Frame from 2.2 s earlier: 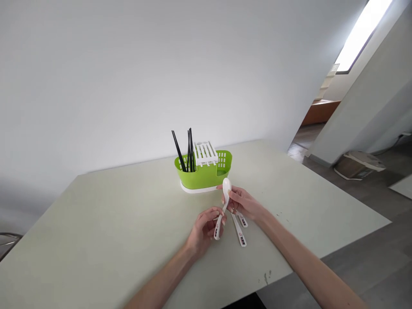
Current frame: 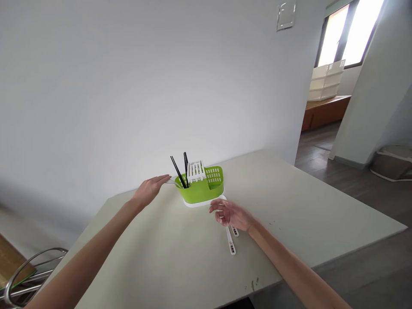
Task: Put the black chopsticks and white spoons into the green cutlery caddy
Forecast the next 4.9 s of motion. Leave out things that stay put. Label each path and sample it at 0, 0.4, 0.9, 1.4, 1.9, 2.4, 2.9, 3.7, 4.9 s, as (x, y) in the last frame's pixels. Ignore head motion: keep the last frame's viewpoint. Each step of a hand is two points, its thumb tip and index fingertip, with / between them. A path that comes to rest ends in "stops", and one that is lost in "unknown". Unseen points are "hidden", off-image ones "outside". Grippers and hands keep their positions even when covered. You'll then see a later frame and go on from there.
white plastic spoon: (229, 234) (229, 234) (229, 234) (229, 234) (229, 234) (225, 235) (225, 235) (179, 218) (171, 186)
left hand: (158, 184)/(171, 177) (162, 186)/(177, 177) (162, 190)/(164, 177) (161, 218)/(164, 216) (160, 221)/(165, 219) (161, 222)/(166, 220) (161, 222)/(166, 220) (176, 227)/(186, 231) (175, 224)/(186, 232)
right hand: (223, 202)/(212, 205) (219, 204)/(211, 207) (219, 200)/(215, 203) (224, 198)/(229, 197) (221, 204)/(226, 202) (217, 212)/(223, 214) (213, 210)/(219, 214) (191, 192)/(193, 192) (178, 173)/(181, 174)

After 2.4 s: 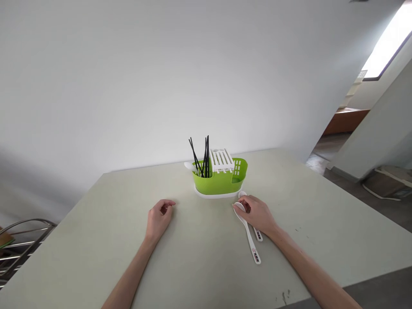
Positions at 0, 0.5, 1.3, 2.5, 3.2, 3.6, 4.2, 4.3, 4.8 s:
white plastic spoon: (248, 232) (250, 232) (208, 209) (200, 168) (189, 169) (188, 169) (191, 171) stops
white plastic spoon: (256, 231) (256, 231) (256, 231) (256, 231) (256, 231) (256, 231) (248, 216) (245, 216) (203, 173)
left hand: (170, 207)/(174, 206) (170, 207)/(174, 206) (195, 217)/(204, 223) (194, 214)/(202, 223) (196, 215)/(200, 225) (197, 216)/(201, 226) (200, 218)/(203, 228) stops
right hand: (236, 205)/(240, 208) (234, 203)/(237, 208) (222, 180)/(221, 180) (208, 155)/(209, 157) (197, 173)/(193, 167) (193, 176)/(192, 170) (240, 203)/(249, 203) (238, 205)/(244, 207) (205, 165)/(211, 166)

